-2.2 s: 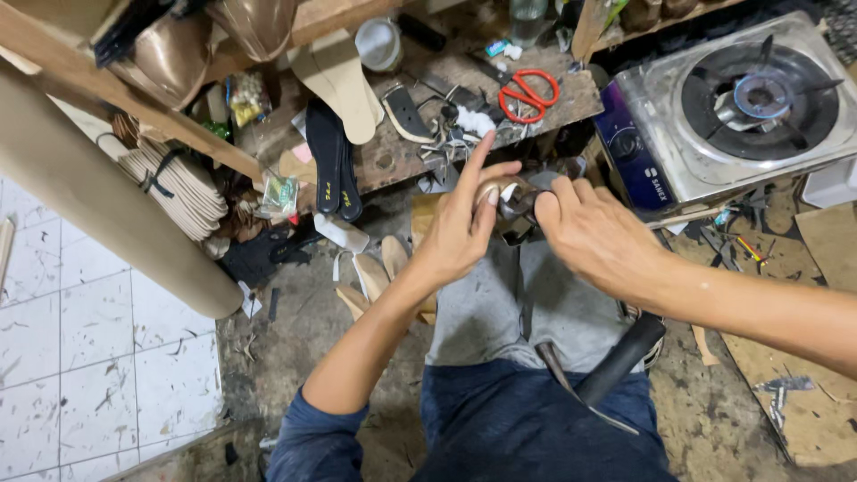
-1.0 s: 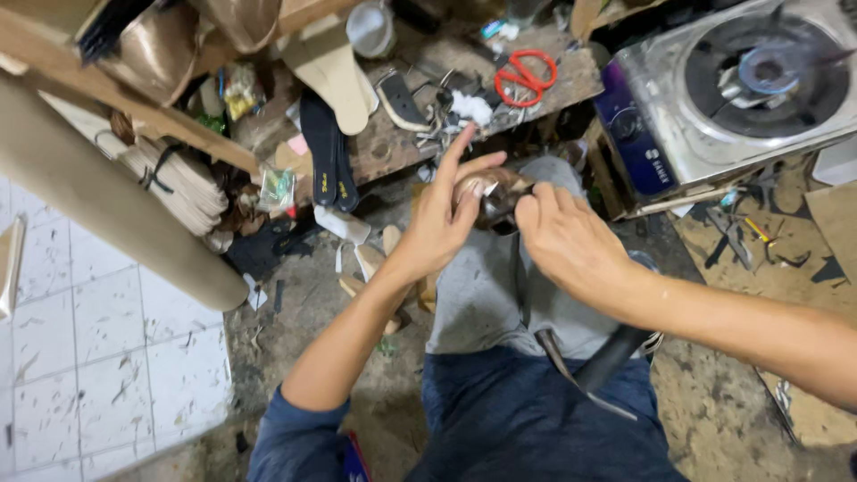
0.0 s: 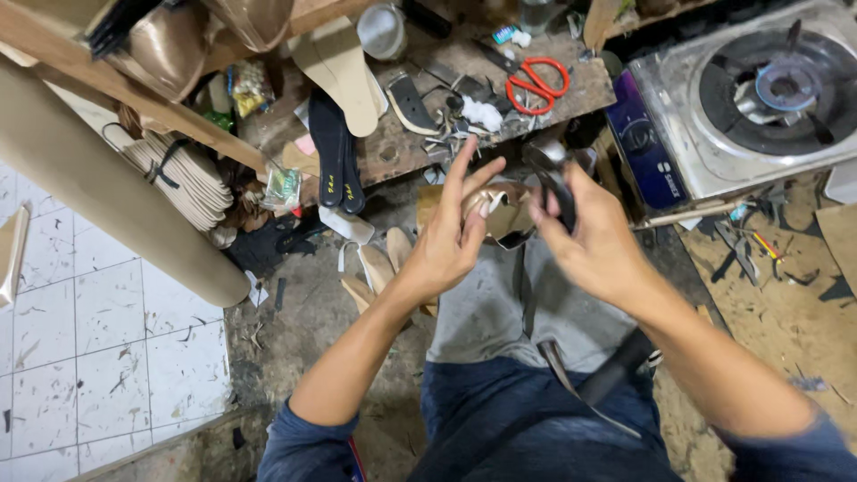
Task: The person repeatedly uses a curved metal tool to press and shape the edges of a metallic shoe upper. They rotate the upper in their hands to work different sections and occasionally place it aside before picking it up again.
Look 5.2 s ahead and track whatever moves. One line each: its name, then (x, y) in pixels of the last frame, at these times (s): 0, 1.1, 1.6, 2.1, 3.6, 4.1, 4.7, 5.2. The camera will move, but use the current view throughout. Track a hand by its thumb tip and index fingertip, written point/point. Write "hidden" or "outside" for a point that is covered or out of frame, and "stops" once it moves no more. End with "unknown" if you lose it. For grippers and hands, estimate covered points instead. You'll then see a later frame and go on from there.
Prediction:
metallic bronze shoe upper on a wooden last: (498, 210) (499, 210) (495, 208) (495, 212) (492, 220) (492, 222) (486, 221) (494, 233)
black metal lasting pincers: (553, 187) (522, 225) (515, 232) (513, 241) (501, 252) (494, 257) (476, 269) (505, 374)
left hand: (475, 211)/(468, 133) (484, 215)/(481, 145) (484, 207)/(479, 149) (481, 220)/(476, 158) (479, 227)/(481, 177) (474, 236)/(474, 186) (466, 238)/(468, 211) (486, 237)/(488, 201)
right hand: (537, 212)/(540, 194) (551, 251)/(543, 230) (530, 251)/(529, 225) (525, 256)/(532, 237) (513, 270)/(517, 251) (493, 278)/(510, 263) (474, 298)/(488, 288) (631, 381)/(603, 339)

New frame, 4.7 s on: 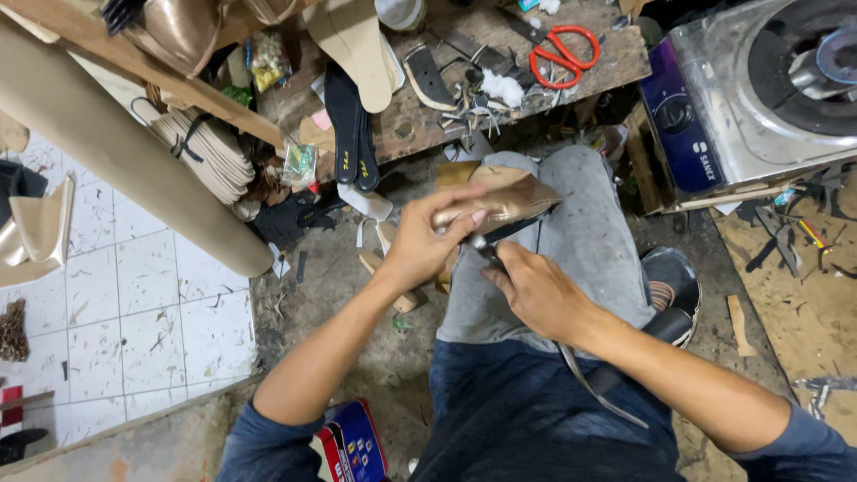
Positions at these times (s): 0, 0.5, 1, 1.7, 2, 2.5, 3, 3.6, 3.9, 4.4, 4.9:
metallic bronze shoe upper on a wooden last: (501, 202) (506, 216) (549, 249) (553, 252) (557, 257) stops
black metal lasting pincers: (489, 252) (511, 357) stops
curved metal cobbler's hammer with black handle: (603, 378) (615, 378) (685, 299) (672, 278) (758, 288) (584, 234) (622, 256) (629, 275) (629, 250) (615, 231) (658, 245)
left hand: (479, 220)/(482, 192) (498, 220)/(501, 182) (547, 147)/(579, 184) (536, 150)/(574, 189) (530, 155)/(571, 191) (535, 152)/(574, 183) (536, 152)/(575, 188) (538, 149)/(577, 184) (535, 151)/(573, 186) (532, 151)/(572, 188) (539, 154)/(575, 187)
right hand: (486, 281)/(501, 271) (648, 372)/(620, 328) (661, 331)/(677, 324) (627, 267)/(623, 257) (657, 255)/(646, 244) (597, 259)/(602, 249) (597, 261)/(600, 263) (602, 280)/(605, 283) (602, 259)/(609, 260) (595, 258)/(611, 252) (626, 241)/(633, 238)

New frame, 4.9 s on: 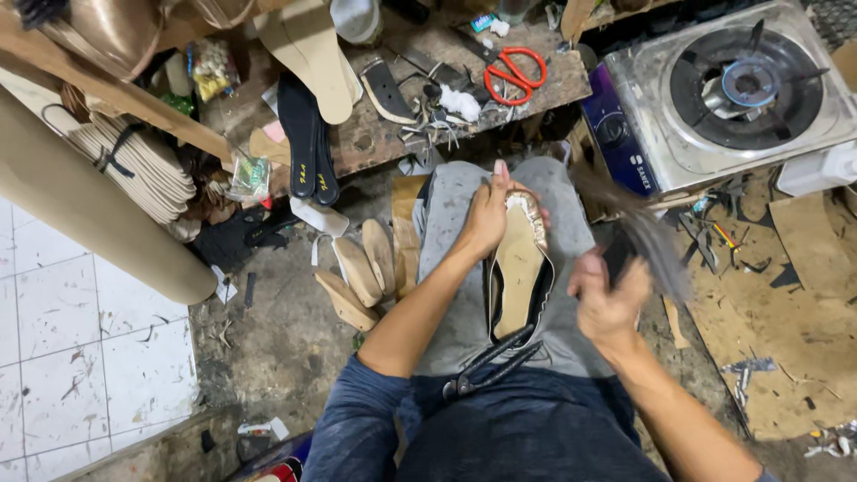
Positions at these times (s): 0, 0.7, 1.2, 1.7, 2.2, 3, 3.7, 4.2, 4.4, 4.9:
metallic bronze shoe upper on a wooden last: (518, 268) (516, 267) (493, 226) (478, 209) (460, 219) (449, 218) (445, 210) (436, 218) (432, 224) (444, 225)
curved metal cobbler's hammer with black handle: (627, 244) (550, 225) (641, 211) (655, 223) (580, 196) (528, 184) (557, 151) (525, 186) (551, 199) (534, 216)
left hand: (498, 166)/(531, 196) (490, 177)/(509, 188) (499, 228)/(485, 183) (494, 209)/(475, 176) (460, 218)/(446, 191) (426, 214)/(408, 188) (428, 207)/(409, 181) (427, 217)/(404, 189) (426, 225)/(399, 199) (436, 224)/(411, 198)
right hand: (586, 244)/(591, 242) (540, 250)/(560, 237) (603, 231)/(609, 221) (578, 246)/(586, 203) (539, 221)/(530, 180) (522, 204)/(522, 211) (521, 193)/(521, 192) (512, 219)/(520, 209) (530, 225)/(529, 202) (527, 233)/(526, 225)

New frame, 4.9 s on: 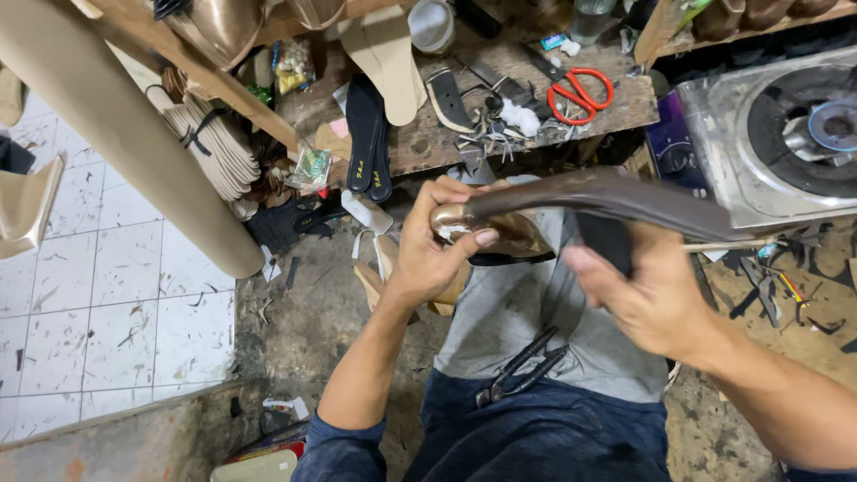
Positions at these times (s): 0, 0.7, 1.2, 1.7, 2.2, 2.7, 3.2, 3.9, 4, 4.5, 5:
metallic bronze shoe upper on a wooden last: (495, 233) (487, 225) (478, 212) (555, 275) (605, 269) (601, 282) (595, 282) (617, 298) (619, 302) (596, 225) (576, 224)
curved metal cobbler's hammer with black handle: (603, 228) (626, 219) (605, 260) (625, 415) stops
left hand: (487, 232)/(466, 203) (477, 223)/(456, 195) (465, 204)/(448, 177) (474, 202)/(501, 170) (573, 177)/(596, 133) (584, 200)/(600, 152) (565, 197)/(591, 159) (596, 227)/(635, 203) (596, 229)/(631, 195) (571, 282)/(568, 220) (558, 261)/(555, 221)
right hand: (583, 249)/(582, 242) (584, 244)/(583, 247) (587, 290)/(592, 273) (649, 342)/(628, 308) (628, 349)/(629, 297) (637, 341)/(584, 281) (627, 346)/(615, 288) (650, 358)/(616, 282) (653, 356)/(627, 283) (612, 349)/(688, 262) (558, 383)/(617, 348)

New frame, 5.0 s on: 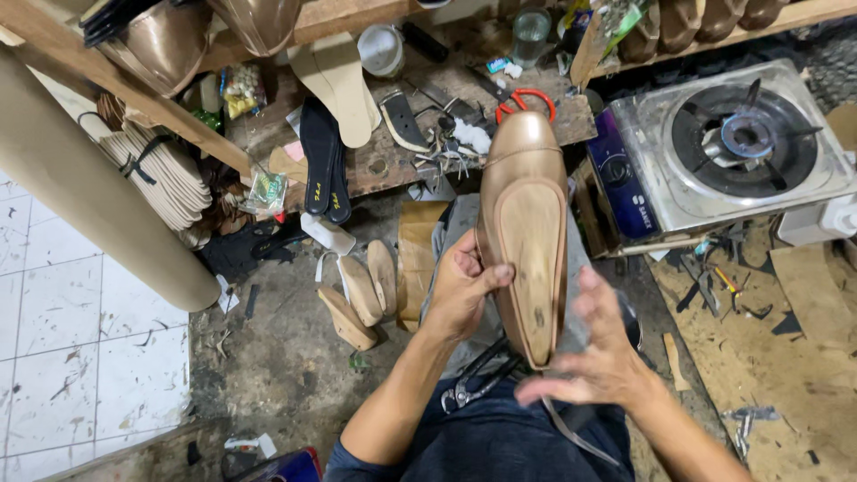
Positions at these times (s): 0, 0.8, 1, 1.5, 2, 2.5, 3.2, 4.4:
metallic bronze shoe upper on a wooden last: (525, 234) (496, 263) (510, 266) (529, 191) (542, 194) (521, 178) (530, 195) outside
black metal lasting pincers: (475, 380) (475, 380) (476, 388) (529, 306) (594, 259) (521, 315) (496, 399) (496, 399)
left hand: (511, 270)/(506, 232) (511, 259)/(496, 196) (520, 252)/(511, 195) (540, 209)/(532, 148) (539, 222)/(555, 164) (517, 175)/(513, 117) (525, 213)/(525, 160) (476, 267)/(484, 253)
right hand: (518, 389)/(566, 350) (504, 316)/(507, 305) (489, 404)/(472, 364) (531, 326)/(521, 304) (570, 278)/(567, 266) (515, 338)/(516, 337) (541, 216)/(546, 165) outside/(838, 115)

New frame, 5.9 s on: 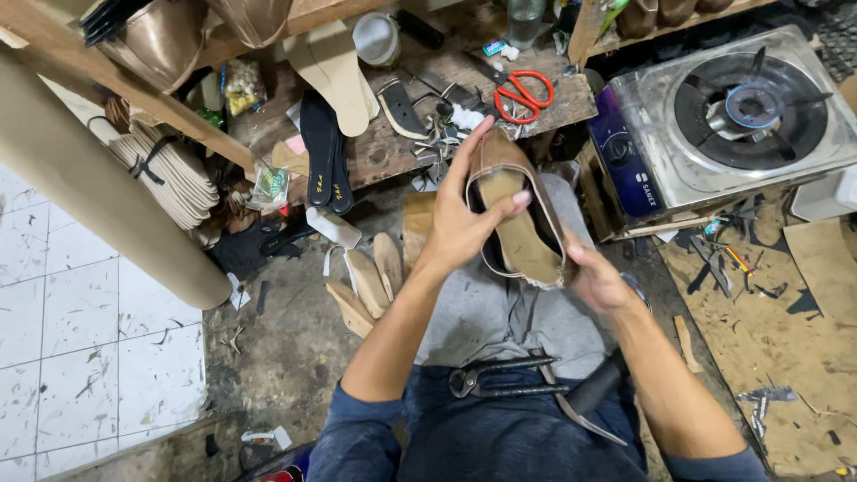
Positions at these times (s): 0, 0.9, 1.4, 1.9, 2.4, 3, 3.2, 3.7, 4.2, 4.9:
metallic bronze shoe upper on a wooden last: (517, 214) (515, 265) (488, 216) (511, 208) (526, 203) (516, 203) (510, 203) (510, 207) (511, 201) (525, 204)
black metal lasting pincers: (502, 379) (502, 379) (502, 379) (518, 304) (561, 235) (529, 257) (503, 259) (499, 267) (510, 242) (534, 242)
left hand: (527, 201)/(490, 121) (520, 289)/(466, 268) (482, 252)/(442, 223) (490, 238)/(483, 198) (500, 224)/(507, 186) (468, 244)/(478, 209) (465, 244)/(477, 210) (469, 248)/(476, 209) (483, 225)/(483, 192) (488, 230)/(497, 196)
right hand: (574, 244)/(536, 216) (537, 303)/(545, 283) (499, 340)/(509, 321) (513, 327)/(509, 316) (541, 242)/(544, 248) (514, 271)/(514, 263) (499, 280)/(503, 270) (498, 275)/(512, 265) (535, 275)/(531, 254) (555, 270)/(554, 250)

